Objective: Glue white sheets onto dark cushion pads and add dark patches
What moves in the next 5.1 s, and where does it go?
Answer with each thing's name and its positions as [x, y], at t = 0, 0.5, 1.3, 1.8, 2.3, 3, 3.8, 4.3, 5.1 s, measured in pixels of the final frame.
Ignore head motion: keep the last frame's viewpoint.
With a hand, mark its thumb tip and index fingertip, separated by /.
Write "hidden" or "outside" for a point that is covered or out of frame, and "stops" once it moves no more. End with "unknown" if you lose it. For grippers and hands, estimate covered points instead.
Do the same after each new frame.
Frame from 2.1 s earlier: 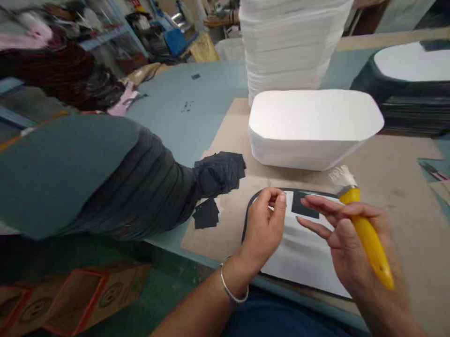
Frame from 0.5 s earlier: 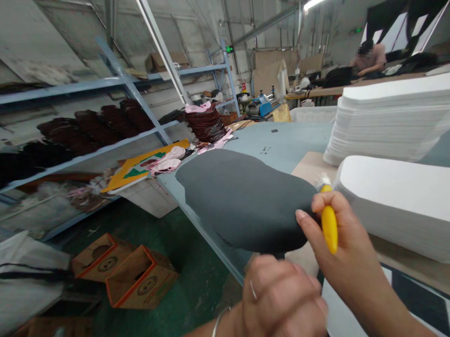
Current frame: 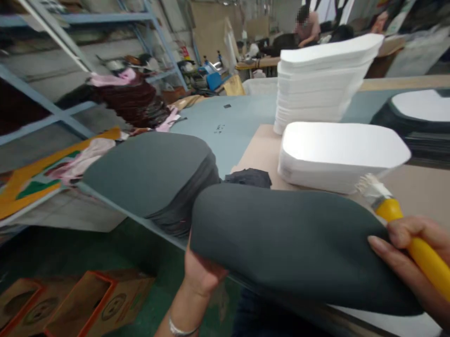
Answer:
yellow-handled glue brush: [404, 234] outside outside outside outside [308, 101] [370, 110] [436, 121] outside
dark oval cushion pad: [299, 245] [361, 266] [348, 257] [348, 254] [347, 233] stops
left hand: [206, 218]/[233, 223] [293, 234]/[288, 237] [280, 224]/[273, 231] [283, 226]/[276, 217] [349, 192]/[350, 174] [360, 178]/[352, 166] [357, 179]/[355, 164] [357, 173]/[352, 167] [355, 136]/[332, 148]
right hand: [375, 254]/[391, 254] outside [422, 278]/[434, 282] [427, 288]/[438, 293] outside/[438, 100] [301, 94]/[303, 99] unknown

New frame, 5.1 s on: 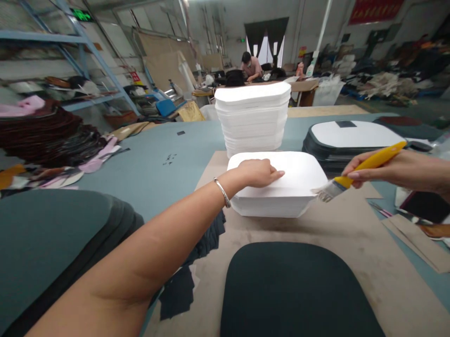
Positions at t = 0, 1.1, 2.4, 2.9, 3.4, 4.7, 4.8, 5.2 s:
yellow-handled glue brush: [360, 171] [426, 172] hidden [395, 236] hidden [402, 305] stops
white oval sheet: [279, 173] hidden [314, 127] [352, 178] [386, 223] [303, 312] stops
right hand: [346, 173]/[345, 177] [395, 168]/[381, 171] [328, 197]/[312, 185] [358, 238]/[373, 233] [379, 264]/[344, 244] [371, 314]/[380, 306] [370, 314]/[379, 308] [368, 309]/[377, 308]

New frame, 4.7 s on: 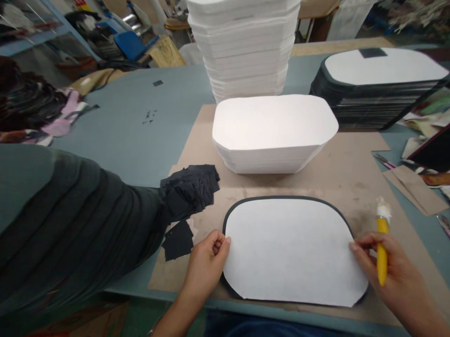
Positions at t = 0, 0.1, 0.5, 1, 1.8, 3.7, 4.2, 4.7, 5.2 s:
yellow-handled glue brush: [382, 242] [382, 242] [381, 242] [381, 240] [382, 235] [323, 198] [312, 225] [295, 263] [319, 261]
small dark fabric patch: [178, 240] [178, 240] [178, 240] [178, 240] [178, 240] [178, 240] [178, 240] [175, 247] [276, 263]
left hand: [231, 238]/[225, 251] [231, 238]/[225, 251] [232, 237]/[226, 250] [232, 239]/[226, 249] [234, 237]/[225, 239] [272, 245]/[271, 226] [178, 254]/[178, 251] [177, 258]/[182, 261] [264, 257]/[260, 241]
right hand: [352, 249]/[360, 243] [351, 249]/[359, 244] [351, 246]/[359, 245] [353, 252]/[363, 245] [354, 249]/[367, 244] [308, 194]/[312, 198] unknown

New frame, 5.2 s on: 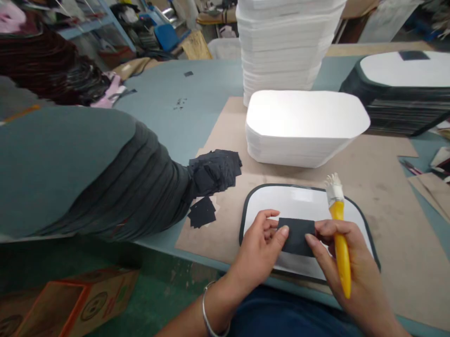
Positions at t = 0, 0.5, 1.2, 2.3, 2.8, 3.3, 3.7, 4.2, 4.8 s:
yellow-handled glue brush: [340, 234] [330, 189] [403, 222] [272, 189] [177, 164] [354, 217] [424, 238] [393, 232] [396, 238]
small dark fabric patch: [296, 236] [303, 200] [302, 201] [302, 201] [302, 201] hidden hidden hidden hidden
dark oval cushion pad: [56, 164] [56, 164] [56, 164] [7, 156] [47, 192] [275, 239] [324, 240] [314, 231] [312, 230]
left hand: [285, 230]/[280, 218] [292, 198]/[295, 184] [331, 209]/[326, 217] [17, 193]/[47, 204] [189, 289]/[199, 284] [182, 221]/[206, 211] [256, 221]/[246, 228] [249, 214]/[240, 224] [250, 218]/[243, 204]
right hand: [311, 239]/[319, 236] [313, 197]/[315, 193] [377, 214]/[383, 211] unknown

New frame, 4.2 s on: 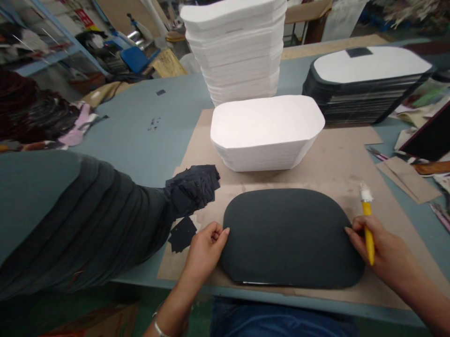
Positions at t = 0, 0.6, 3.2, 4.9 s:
yellow-handled glue brush: [368, 223] [370, 230] [388, 61] [334, 62]
dark oval cushion pad: [292, 237] [287, 238] [284, 225] [284, 225]
left hand: [229, 230]/[221, 242] [227, 235]/[223, 219] [268, 174]/[268, 156] [282, 164]/[278, 145]
right hand: [346, 232]/[353, 230] [338, 236]/[351, 233] [356, 55]/[349, 79] [323, 77]/[329, 84]

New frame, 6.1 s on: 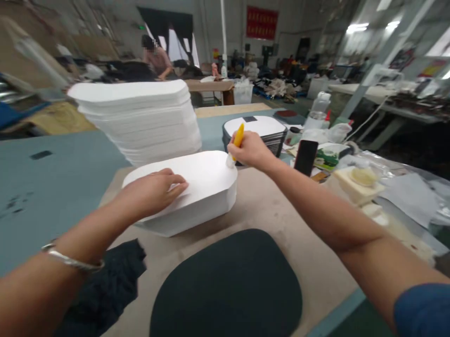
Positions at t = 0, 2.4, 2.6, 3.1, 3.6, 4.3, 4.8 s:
yellow-handled glue brush: [236, 145] [312, 214] [303, 240] [295, 242] [296, 240] [297, 232] [293, 240]
white oval sheet: [184, 183] [233, 269] [245, 300] [247, 300] [253, 298] [252, 285] [240, 290]
left hand: [189, 185]/[186, 187] outside outside outside outside outside outside
right hand: [220, 146]/[224, 142] [294, 231]/[300, 220] [290, 257]/[295, 250] [284, 258]/[289, 253] [284, 259]/[289, 252] [291, 253]/[296, 245] [283, 256]/[287, 247]

